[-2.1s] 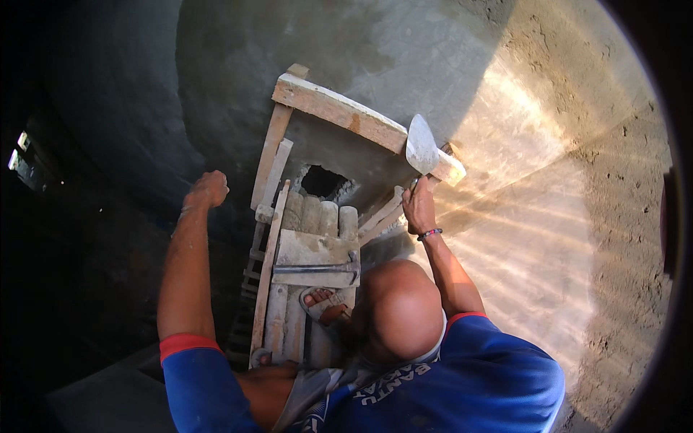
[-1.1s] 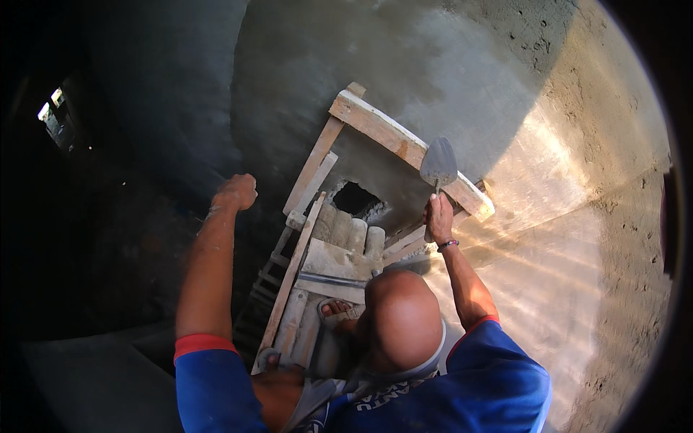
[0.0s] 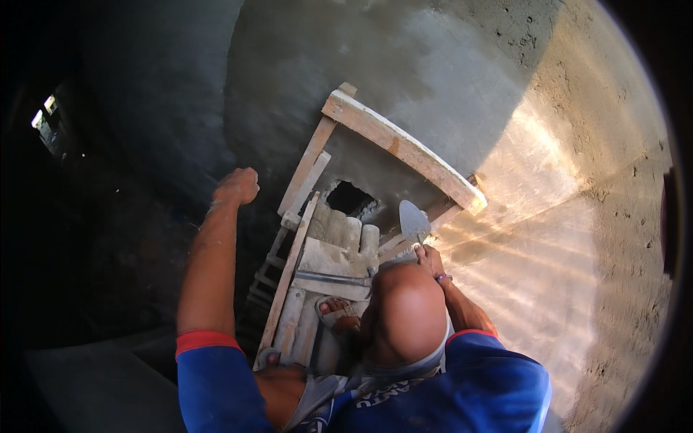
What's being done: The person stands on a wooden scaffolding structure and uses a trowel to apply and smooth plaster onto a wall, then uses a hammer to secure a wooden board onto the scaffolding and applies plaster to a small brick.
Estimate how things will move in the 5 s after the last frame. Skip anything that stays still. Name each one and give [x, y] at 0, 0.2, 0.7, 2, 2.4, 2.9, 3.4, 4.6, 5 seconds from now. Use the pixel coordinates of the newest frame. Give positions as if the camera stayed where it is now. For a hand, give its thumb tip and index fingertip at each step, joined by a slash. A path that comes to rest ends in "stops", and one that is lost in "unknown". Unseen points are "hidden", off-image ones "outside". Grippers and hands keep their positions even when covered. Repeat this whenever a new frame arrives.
pointed trowel with wooden handle: [418, 235] [463, 222] [473, 203] [406, 191] [392, 157] [278, 214] [280, 272] [316, 250] [316, 251]
claw hammer with metal handle: [337, 278] [337, 278] [337, 278] [337, 278] [337, 278] [337, 278] [341, 288] [343, 265] [339, 260]
left hand: [253, 188]/[250, 184] [251, 191]/[248, 189] [258, 193]/[254, 191] [379, 156]/[374, 165] [369, 177]/[357, 175] [278, 236]/[266, 229] [279, 296]/[272, 286] [328, 270]/[319, 272] [330, 269]/[321, 271]
right hand: [416, 243]/[419, 250] [444, 246]/[448, 236] [453, 216]/[465, 212] [416, 223]/[401, 218] [386, 171]/[371, 173] [335, 265]/[334, 258] [349, 278]/[351, 281] [331, 257]/[334, 265] [331, 255]/[335, 261]

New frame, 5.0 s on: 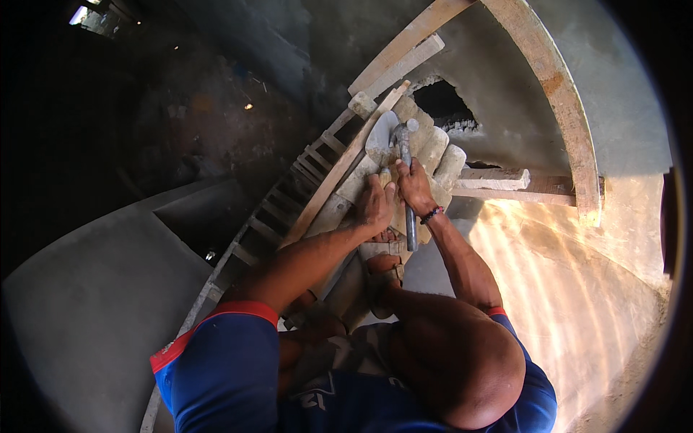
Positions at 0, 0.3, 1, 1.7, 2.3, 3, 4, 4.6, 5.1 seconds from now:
claw hammer with metal handle: [408, 181] [411, 196] [412, 174] [414, 178] [422, 174] [432, 180] [429, 184] [416, 187] [421, 190]
left hand: [392, 185]/[379, 181] [392, 181]/[379, 181] [376, 172]/[364, 164] [373, 163]/[365, 152] [377, 161]/[368, 147] [377, 163]/[368, 149] [378, 162]/[370, 148] [381, 167]/[368, 159] [392, 190]/[381, 184]
right hand: [399, 169]/[401, 177] [404, 176]/[405, 182] [399, 158]/[407, 163] [401, 165]/[411, 167] [409, 171]/[417, 167] [421, 180]/[430, 178] [424, 189]/[433, 181] [404, 175]/[414, 175] [417, 171]/[418, 180]

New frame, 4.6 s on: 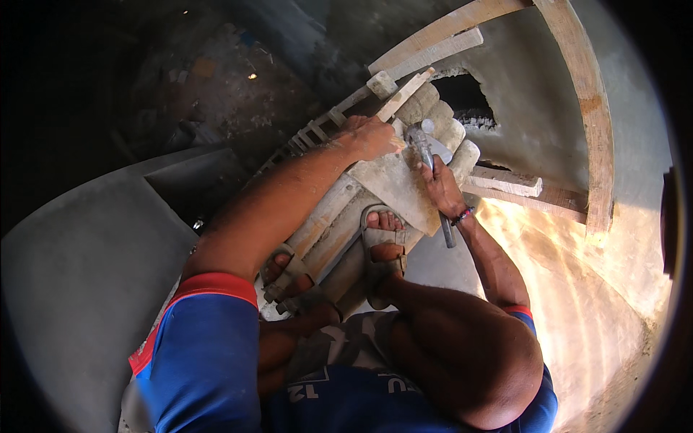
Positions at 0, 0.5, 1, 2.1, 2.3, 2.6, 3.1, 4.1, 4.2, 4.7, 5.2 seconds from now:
pointed trowel with wooden handle: [409, 147] [412, 141] [410, 142] [416, 141] [421, 145] [420, 147] [421, 148] [423, 151] [422, 149] [419, 146] [417, 145]
claw hammer with metal handle: [433, 178] [434, 182] [422, 192] [437, 173] [445, 176] [448, 194] [446, 196] [436, 187] [444, 181] [434, 192] [441, 186]
left hand: [397, 152]/[383, 142] [405, 177]/[393, 169] [409, 178]/[392, 166] [409, 178]/[396, 166] [410, 176]/[398, 165] [411, 176]/[398, 167] [409, 176]/[395, 168] [403, 175]/[389, 168] [403, 175]/[390, 169] [407, 179]/[394, 172] [409, 183]/[395, 177]
right hand: [419, 163]/[428, 165] [433, 161]/[431, 170] [419, 169]/[421, 177] [427, 162]/[435, 163] [433, 167]/[442, 166] [436, 185]/[446, 186] [435, 181]/[438, 190] [423, 177]/[429, 174] [430, 170]/[434, 174] [429, 173]/[429, 182] [437, 170]/[435, 178]

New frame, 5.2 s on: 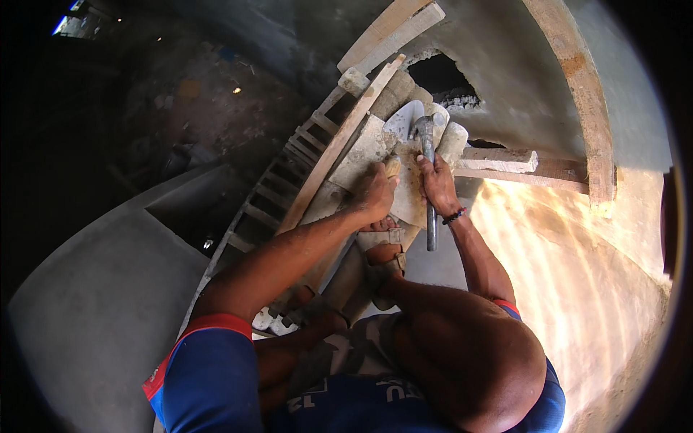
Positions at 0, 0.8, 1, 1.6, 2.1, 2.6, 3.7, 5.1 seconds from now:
pointed trowel with wooden handle: [398, 137] [401, 139] [400, 138] [388, 112] [395, 110] [396, 114] [397, 105] [539, 291]
claw hammer with metal handle: [430, 176] [421, 194] [452, 199] [440, 174] [453, 143] [449, 147] [441, 191] hidden
left hand: [397, 178]/[382, 174] [398, 175]/[381, 169] [391, 169]/[374, 162] [360, 131]/[377, 165] [359, 119]/[374, 155] [362, 122]/[374, 159] [369, 129]/[365, 130] [535, 119]/[573, 99]
right hand: [422, 160]/[423, 169] [413, 176]/[417, 185] [446, 182]/[444, 193] [419, 148]/[420, 163] [438, 123]/[433, 134] [426, 126]/[427, 140] [425, 194]/[433, 183] [516, 312]/[515, 309]

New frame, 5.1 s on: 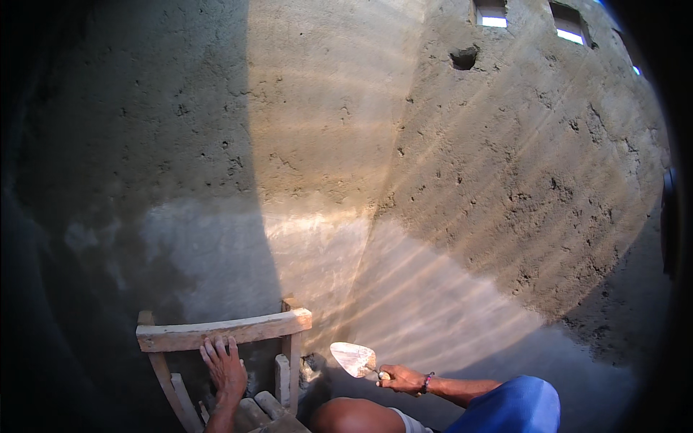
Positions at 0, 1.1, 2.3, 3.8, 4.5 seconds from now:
pointed trowel with wooden handle: [366, 366] [423, 328] [419, 330] [421, 332] hidden
left hand: [243, 363]/[231, 338] [226, 338]/[222, 323] [222, 332]/[220, 320] [220, 335]/[219, 322] [232, 326]/[227, 313]
right hand: [378, 384]/[383, 381] [433, 345]/[441, 341] [429, 347]/[436, 341] [433, 347]/[439, 341] [364, 387]/[365, 380]

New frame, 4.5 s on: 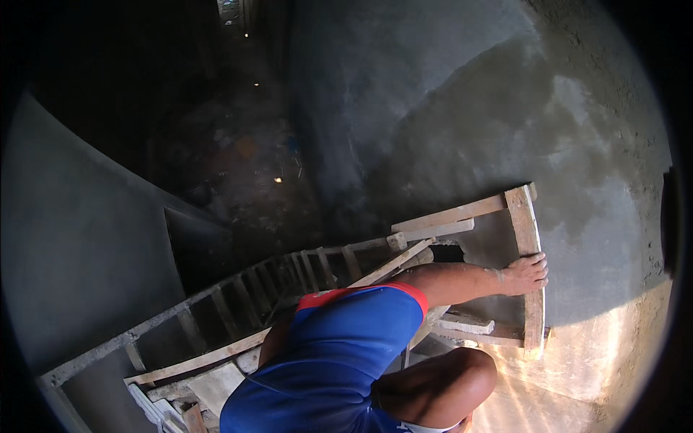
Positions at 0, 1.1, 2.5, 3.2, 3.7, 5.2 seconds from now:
pointed trowel with wooden handle: hidden [435, 331] [604, 329] [612, 341] [622, 329] [621, 352]
left hand: [534, 283]/[544, 276] [327, 174]/[328, 167] [335, 175]/[335, 171] [332, 179]/[331, 176] [332, 180]/[331, 177] [332, 185]/[331, 181]
right hand: [460, 410]/[461, 408] [426, 351]/[430, 349] [590, 337]/[591, 342] [600, 343]/[598, 346] [607, 342]/[605, 347] [609, 370]/[604, 371]

